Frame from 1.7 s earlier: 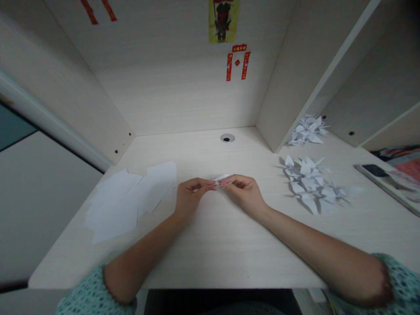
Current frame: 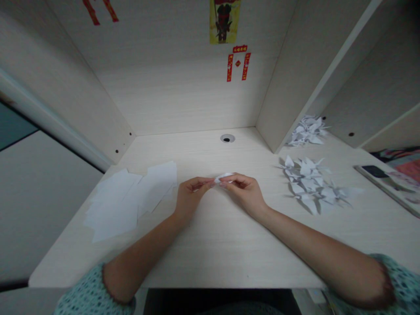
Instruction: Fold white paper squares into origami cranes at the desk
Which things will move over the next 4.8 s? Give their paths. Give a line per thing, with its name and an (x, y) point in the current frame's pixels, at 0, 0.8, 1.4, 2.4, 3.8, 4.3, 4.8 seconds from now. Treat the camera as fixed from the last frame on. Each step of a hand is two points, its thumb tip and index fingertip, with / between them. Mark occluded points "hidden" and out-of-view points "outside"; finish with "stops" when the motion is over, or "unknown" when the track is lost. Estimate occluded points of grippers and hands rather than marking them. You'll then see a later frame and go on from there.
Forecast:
right hand: (221, 185)/(221, 181) (221, 185)/(221, 182) (223, 183)/(221, 181) (224, 181)/(222, 180) (222, 183)/(220, 179) (223, 182)/(221, 180) (223, 181)/(234, 182)

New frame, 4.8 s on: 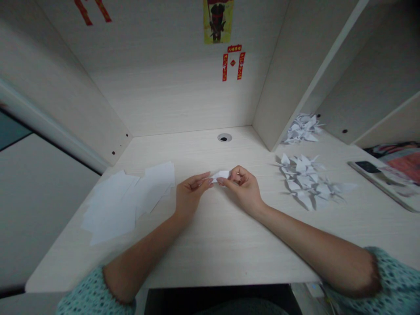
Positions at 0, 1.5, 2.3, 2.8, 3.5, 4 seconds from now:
left hand: (213, 181)/(210, 174) (213, 183)/(216, 185) (216, 185)/(217, 189) (214, 184)/(213, 190) (210, 181)/(211, 187) (217, 186)/(217, 192)
right hand: (220, 180)/(231, 181) (220, 180)/(218, 180) (218, 182)/(218, 183) (220, 180)/(219, 187) (233, 168)/(223, 178) (222, 177)/(220, 183)

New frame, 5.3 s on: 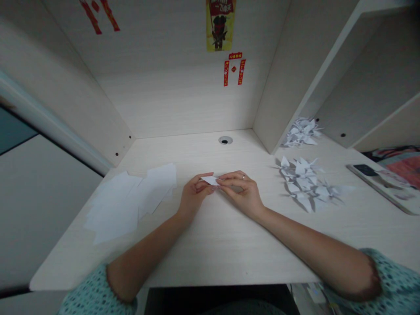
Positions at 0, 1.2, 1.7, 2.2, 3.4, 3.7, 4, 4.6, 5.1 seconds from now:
left hand: (216, 188)/(213, 175) (216, 187)/(213, 176) (216, 187)/(213, 175) (215, 186)/(213, 176) (217, 187)/(209, 173) (216, 188)/(213, 183) (215, 187)/(214, 186) (217, 187)/(217, 193) (217, 187)/(214, 192)

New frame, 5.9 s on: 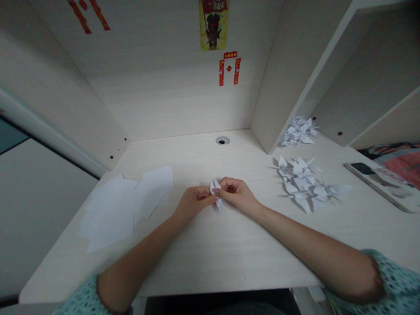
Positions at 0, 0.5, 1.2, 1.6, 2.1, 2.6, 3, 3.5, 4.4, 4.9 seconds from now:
partly folded white paper crane: (216, 192) (214, 191) (215, 193) (215, 194) (207, 188) (206, 188) (207, 190) (211, 190) (215, 190) (214, 188)
left hand: (219, 197)/(218, 201) (218, 193)/(215, 199) (219, 195)/(218, 201) (219, 195)/(217, 201) (209, 185)/(205, 194) (206, 181)/(207, 187) (207, 183)/(208, 189) (211, 186)/(213, 195) (213, 189)/(215, 199) (212, 190)/(215, 198)
right hand: (214, 191)/(220, 194) (216, 189)/(214, 189) (216, 189)/(215, 191) (216, 189)/(217, 193) (216, 188)/(213, 185) (214, 192)/(210, 190) (213, 197)/(209, 192) (214, 199)/(212, 194) (215, 194)/(215, 194) (215, 190)/(215, 192)

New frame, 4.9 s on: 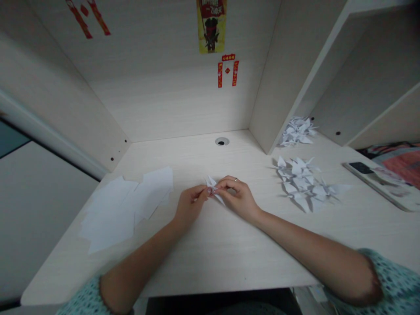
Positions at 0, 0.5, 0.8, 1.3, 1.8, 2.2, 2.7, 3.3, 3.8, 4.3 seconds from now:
partly folded white paper crane: (214, 189) (213, 190) (212, 190) (212, 191) (210, 187) (212, 186) (205, 183) (210, 189) stops
left hand: (212, 191)/(215, 198) (212, 189)/(212, 200) (212, 188)/(212, 193) (210, 187)/(211, 194) (210, 187)/(212, 189) (215, 192)/(216, 189) (203, 180)/(203, 175) (209, 185)/(209, 189) (211, 186)/(210, 190) (212, 187)/(210, 191)
right hand: (215, 191)/(215, 193) (213, 193)/(216, 183) (213, 193)/(213, 183) (212, 192)/(215, 198) (213, 191)/(215, 194) (218, 187)/(219, 186) (213, 199)/(206, 181) (216, 193)/(209, 188) (216, 194)/(210, 191) (215, 194)/(213, 193)

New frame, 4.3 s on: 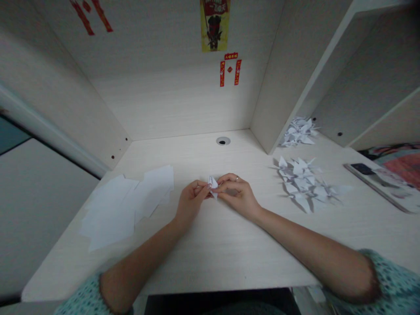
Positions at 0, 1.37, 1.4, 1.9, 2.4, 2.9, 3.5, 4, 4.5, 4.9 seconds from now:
left hand: (213, 186)/(211, 190) (214, 188)/(214, 186) (213, 187)/(214, 187) (211, 186)/(212, 187) (207, 183)/(208, 189) (213, 186)/(211, 179) (213, 186)/(211, 181) (212, 188)/(210, 180) (213, 189)/(209, 177) (213, 189)/(213, 188)
right hand: (216, 193)/(213, 192) (215, 190)/(220, 185) (214, 190)/(221, 186) (213, 192)/(217, 187) (212, 192)/(213, 187) (216, 187)/(213, 182) (215, 192)/(211, 182) (216, 190)/(214, 183) (219, 187)/(215, 187) (220, 185)/(216, 188)

